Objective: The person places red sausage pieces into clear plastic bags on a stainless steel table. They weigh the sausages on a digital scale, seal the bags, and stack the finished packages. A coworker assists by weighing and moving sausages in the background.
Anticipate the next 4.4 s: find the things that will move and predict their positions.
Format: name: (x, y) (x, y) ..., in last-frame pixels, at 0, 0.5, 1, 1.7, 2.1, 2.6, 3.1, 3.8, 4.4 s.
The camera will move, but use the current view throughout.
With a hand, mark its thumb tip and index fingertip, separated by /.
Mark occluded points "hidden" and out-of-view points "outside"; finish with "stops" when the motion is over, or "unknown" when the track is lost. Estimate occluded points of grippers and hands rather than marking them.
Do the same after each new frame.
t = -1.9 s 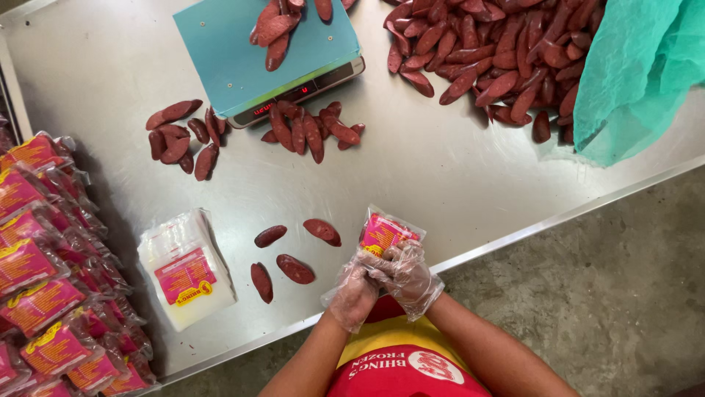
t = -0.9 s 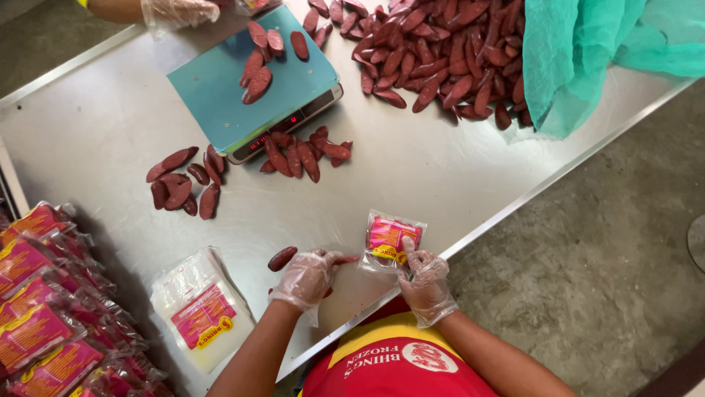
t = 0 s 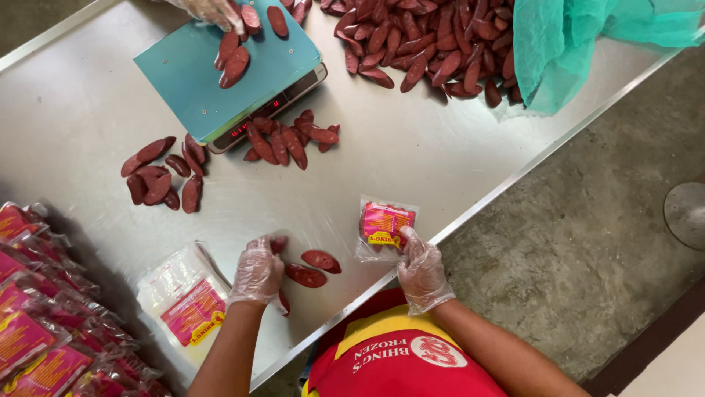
dark red sausage slice: (279, 243) (374, 270) hidden hidden hidden hidden hidden hidden hidden
red sausage slice: (305, 275) (305, 275) (305, 275) (316, 284) (377, 282) hidden hidden hidden hidden
red sausage slice: (321, 260) (321, 260) (321, 260) (321, 260) (321, 260) (321, 260) (321, 257) (361, 279) hidden
left hand: (272, 256)/(273, 239) (371, 275)/(360, 275) (395, 249)/(395, 245) (304, 292)/(303, 279) (382, 292)/(384, 276) (377, 249)/(382, 243) (342, 266)/(345, 257) (357, 288)/(362, 275) (377, 256)/(383, 259)
right hand: (407, 256)/(402, 229) (394, 259)/(397, 254) (399, 258)/(399, 254) (394, 258)/(378, 243) (383, 266)/(372, 250) (386, 266)/(374, 255) (397, 254)/(387, 231) (394, 269)/(384, 255) (389, 272)/(383, 256)

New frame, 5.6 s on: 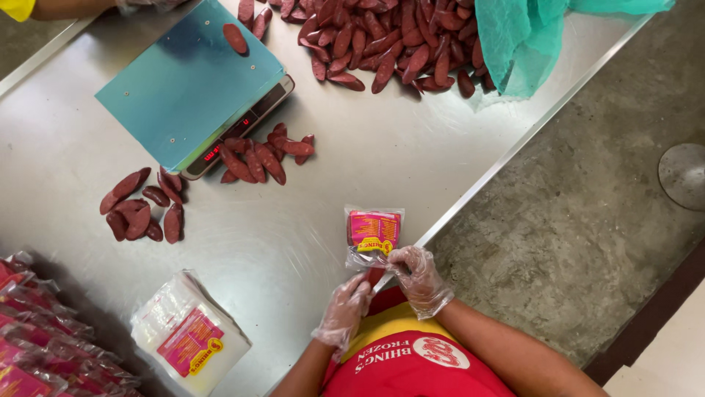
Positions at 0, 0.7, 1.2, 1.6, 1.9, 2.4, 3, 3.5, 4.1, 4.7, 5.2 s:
clear plastic bag with pink and yellow label: (373, 235) (371, 235) (370, 237) (370, 239) (369, 239) (367, 233) (379, 241) (386, 245) (397, 295) (331, 284) (335, 291)
left hand: (367, 283)/(373, 279) (371, 273)/(365, 268) (372, 263)/(370, 234) (374, 273)/(354, 235) (357, 273)/(347, 246) (362, 260)/(351, 241) (372, 250)/(356, 228) (378, 227)/(384, 233) (367, 287)/(381, 255) (303, 273)/(318, 271) (342, 314)/(343, 316)
right hand: (391, 264)/(394, 260) (383, 274)/(390, 265) (388, 265)/(391, 261) (396, 267)/(390, 261) (387, 268)/(388, 260) (391, 255)/(388, 255) (397, 233)/(393, 235) (409, 200)/(410, 196) (374, 259)/(359, 277) (317, 260)/(317, 259) (364, 303)/(363, 299)

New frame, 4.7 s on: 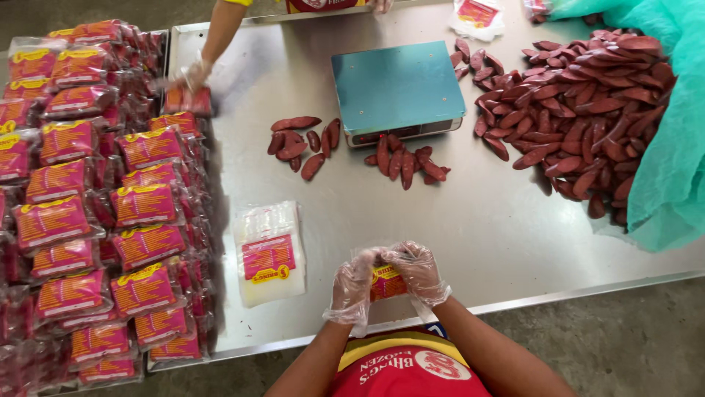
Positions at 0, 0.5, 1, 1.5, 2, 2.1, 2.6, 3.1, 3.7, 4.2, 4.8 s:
clear plastic bag with pink and yellow label: (387, 280) (381, 290) (384, 289) (386, 282) (261, 227) (203, 183) (173, 168) (147, 154) stops
bunch of red sausage slices: (303, 144) (303, 144) (303, 144) (303, 144) (303, 144) (303, 144) (303, 144) (289, 129) (346, 194) (354, 216) (335, 245)
left hand: (376, 256)/(384, 264) (378, 310)/(376, 313) (377, 275)/(368, 272) (385, 304)/(372, 282) (255, 234)/(260, 222) (201, 192)/(186, 174) (155, 122)/(153, 117) (336, 122)/(338, 113) (362, 185)/(350, 175) (337, 173)/(324, 169) (332, 260)/(337, 246)
right hand: (388, 255)/(387, 255) (398, 315)/(399, 313) (385, 276)/(384, 272) (390, 293)/(383, 270) (355, 287)/(354, 277) (353, 286)/(353, 277) (337, 260)/(335, 259) (340, 253)/(336, 251) (355, 250)/(352, 248) (387, 223)/(400, 214) (359, 256)/(361, 239)

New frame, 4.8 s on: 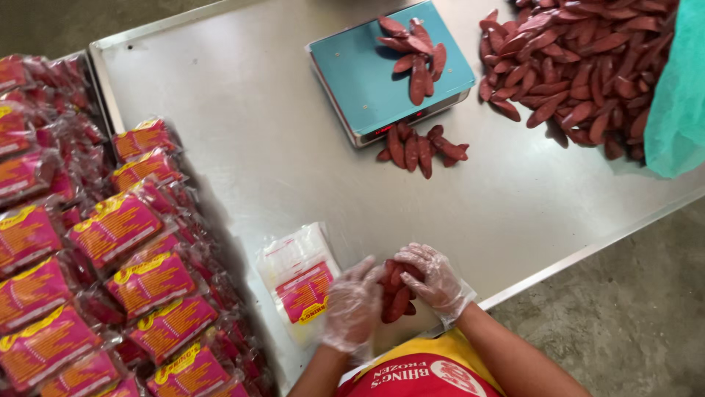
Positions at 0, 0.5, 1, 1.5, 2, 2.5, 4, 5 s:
clear plastic bag with pink and yellow label: (303, 287) (313, 289) (314, 301) (330, 290) (381, 252) (391, 236) (477, 262) (467, 261)
left hand: (377, 288)/(377, 271) (323, 298)/(319, 296) (290, 295)/(291, 298) (322, 289)/(318, 284) (382, 299)/(371, 258) (372, 248)/(375, 231) (436, 290)/(434, 294) (445, 279)/(446, 281)
right hand: (403, 276)/(399, 257) (362, 311)/(352, 295) (355, 317)/(343, 302) (338, 308)/(341, 307) (377, 263)/(378, 264) (399, 248)/(392, 251) (465, 273)/(463, 263) (470, 288)/(459, 271)

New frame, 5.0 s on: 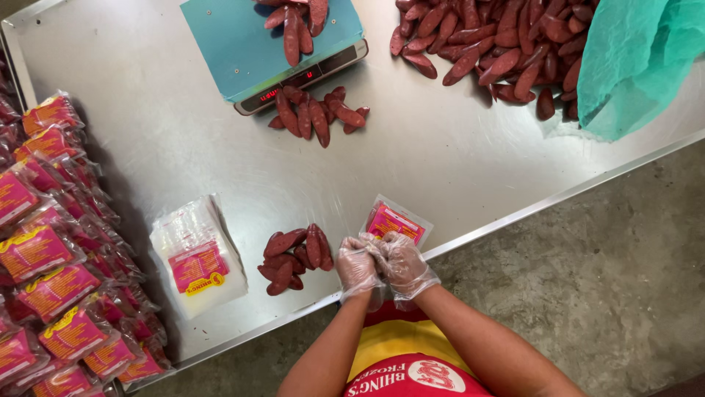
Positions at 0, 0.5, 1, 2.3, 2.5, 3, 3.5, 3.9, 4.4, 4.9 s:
clear plastic bag with pink and yellow label: (397, 227) (391, 227) (385, 228) (389, 230) (386, 231) (387, 230) (394, 229) (385, 238) (384, 237) (379, 233)
red sausage slice: hidden hidden hidden hidden hidden (274, 288) (274, 288) (271, 287) (268, 286) (363, 269)
left hand: (367, 245)/(364, 247) (287, 256)/(277, 234) (297, 266)/(293, 265) (288, 260)/(277, 242) (285, 254)/(280, 248) (369, 269)/(372, 260) (386, 267)/(388, 261) (328, 287)/(324, 284) (277, 296)/(277, 283) (361, 278)/(359, 268)
right hand: (373, 255)/(362, 237) (378, 245)/(364, 227) (376, 247)/(375, 229) (386, 250)/(380, 231) (389, 254)/(378, 231) (389, 264)/(378, 237) (403, 258)/(389, 241) (400, 248)/(397, 242) (401, 242)/(392, 236) (397, 245)/(385, 237)

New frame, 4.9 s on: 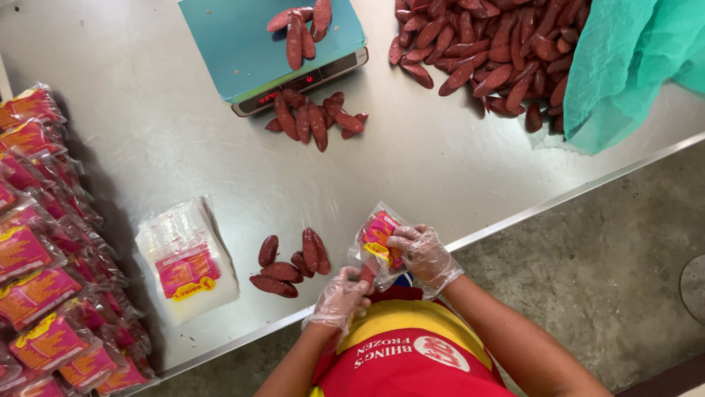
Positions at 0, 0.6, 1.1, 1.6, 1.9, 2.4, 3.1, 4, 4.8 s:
clear plastic bag with pink and yellow label: (382, 239) (394, 230) (398, 230) (376, 250) (386, 243) (386, 240) (394, 236) stops
red sausage slice: (302, 264) (302, 264) (302, 264) (303, 271) (324, 292) (345, 286) hidden hidden hidden
dark red sausage slice: (268, 250) (268, 250) (268, 250) (268, 250) (268, 250) (268, 250) (268, 250) (354, 287) hidden
left hand: (366, 285)/(362, 275) (369, 272)/(370, 269) (381, 261)/(381, 256) (302, 283)/(301, 255) (316, 299)/(315, 280) (345, 292)/(344, 283) (380, 266)/(385, 254) (348, 287)/(339, 289) (364, 245)/(367, 239)
right hand: (400, 251)/(389, 243) (371, 253)/(355, 245) (378, 253)/(361, 242) (370, 234)/(366, 222) (376, 269)/(377, 243) (379, 264)/(376, 249) (384, 269)/(378, 255) (381, 261)/(375, 237) (379, 264)/(372, 243)

